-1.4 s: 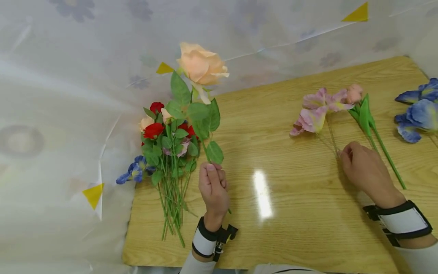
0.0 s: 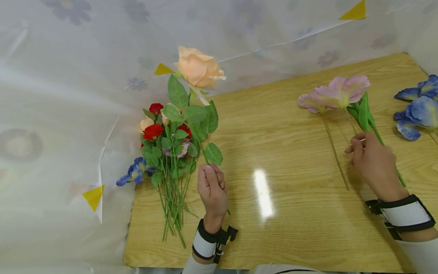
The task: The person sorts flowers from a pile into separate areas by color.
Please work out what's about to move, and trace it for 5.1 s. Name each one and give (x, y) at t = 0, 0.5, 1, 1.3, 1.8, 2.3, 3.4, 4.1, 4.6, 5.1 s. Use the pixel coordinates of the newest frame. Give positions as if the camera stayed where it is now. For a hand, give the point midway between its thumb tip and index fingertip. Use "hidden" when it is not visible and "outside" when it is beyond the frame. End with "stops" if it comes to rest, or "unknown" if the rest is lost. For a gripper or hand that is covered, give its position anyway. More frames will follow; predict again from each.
pink iris: (344, 104) (307, 122) (309, 126) stops
peach rose: (196, 115) (198, 116) (200, 115) (207, 126) (213, 127) (265, 117) (279, 131) (277, 133) stops
peach rose: (171, 137) (171, 137) (171, 137) (171, 137) (171, 137) (171, 137) (171, 137) (148, 129) (153, 116) (214, 96)
left hand: (216, 171) (217, 171) (221, 170) (238, 169) (253, 169) (194, 169) (175, 185) (168, 181) (192, 178) (238, 171)
right hand: (356, 140) (332, 152) (323, 157) (279, 172) (260, 186) (286, 162) (304, 174) (296, 173) (275, 174) (255, 190)

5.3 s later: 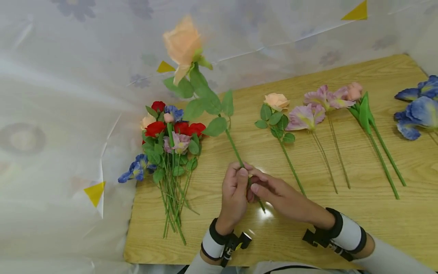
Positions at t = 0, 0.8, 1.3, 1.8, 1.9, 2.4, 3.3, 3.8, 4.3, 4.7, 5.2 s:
peach rose: (211, 102) (260, 108) (280, 120) (285, 122) stops
red rose: (194, 142) (194, 142) (194, 142) (197, 141) (195, 139) (169, 135) (185, 129) (207, 129) (193, 134) (229, 112) (248, 113)
left hand: (250, 170) (211, 171) (191, 176) (193, 175) (191, 173) (180, 168) (208, 170) (231, 167) (232, 164) (200, 166) (169, 188)
right hand: (250, 179) (293, 169) (307, 165) (305, 173) (303, 174) (301, 174) (259, 178) (243, 188) (250, 186) (264, 173) (272, 164)

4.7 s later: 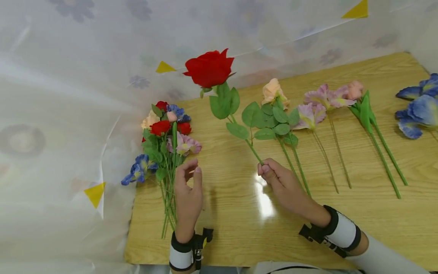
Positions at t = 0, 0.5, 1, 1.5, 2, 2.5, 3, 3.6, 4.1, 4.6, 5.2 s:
red rose: (229, 111) (248, 113) (252, 118) (257, 133) stops
blue iris: (142, 170) (142, 170) (141, 170) (142, 170) (143, 167) (146, 162) (123, 157) (159, 136) (195, 129) (199, 131) (247, 100)
left hand: (200, 166) (169, 188) (165, 189) (167, 194) (168, 195) (170, 189) (142, 185) (193, 167) (237, 159) (244, 160) (188, 171)
right hand: (264, 172) (272, 163) (276, 162) (281, 167) (275, 171) (272, 172) (271, 171) (257, 174) (245, 169) (254, 177) (286, 166)

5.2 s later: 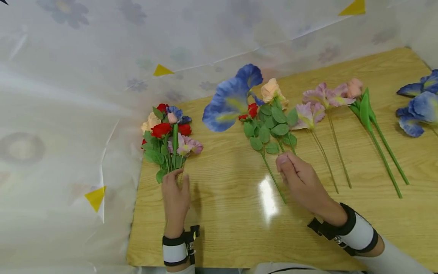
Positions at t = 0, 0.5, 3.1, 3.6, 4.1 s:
blue iris: (240, 104) (290, 78) hidden hidden hidden
pink iris: (185, 148) (185, 148) (162, 133) (159, 127) (181, 116)
left hand: (187, 173) (179, 187) (165, 189) (173, 184) (196, 176)
right hand: (282, 167) (319, 152) unknown

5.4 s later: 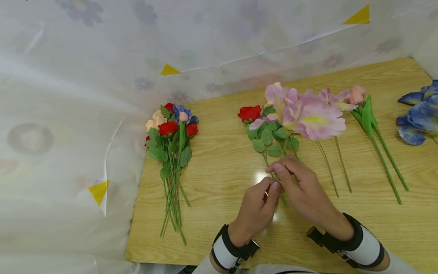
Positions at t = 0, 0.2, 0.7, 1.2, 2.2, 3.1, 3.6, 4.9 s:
pink iris: (303, 119) (315, 111) (354, 92) (373, 91) (337, 114) (334, 121) stops
blue iris: (184, 114) (184, 114) (184, 114) (184, 114) (182, 114) (143, 97) (147, 88) (278, 53)
left hand: (281, 188) (283, 192) (212, 176) (178, 184) (170, 188) (163, 183) (166, 181) (234, 177)
right hand: (276, 170) (292, 163) (346, 148) (367, 143) (350, 152) (338, 153) (336, 157) (285, 169)

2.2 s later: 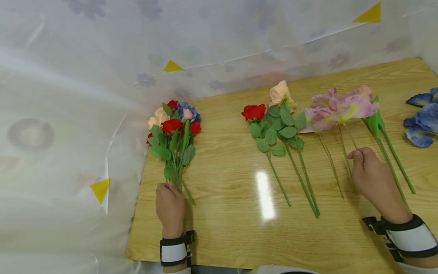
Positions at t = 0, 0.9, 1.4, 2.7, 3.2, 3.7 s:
pink iris: (345, 115) (341, 122) (340, 125) stops
blue iris: (188, 113) (149, 95) (153, 86) (291, 52) (363, 61) (400, 55)
left hand: (173, 186) (166, 181) (169, 180) (238, 177) (266, 185) (271, 186)
right hand: (357, 154) (344, 155) (342, 158) (290, 170) (276, 168) (298, 170)

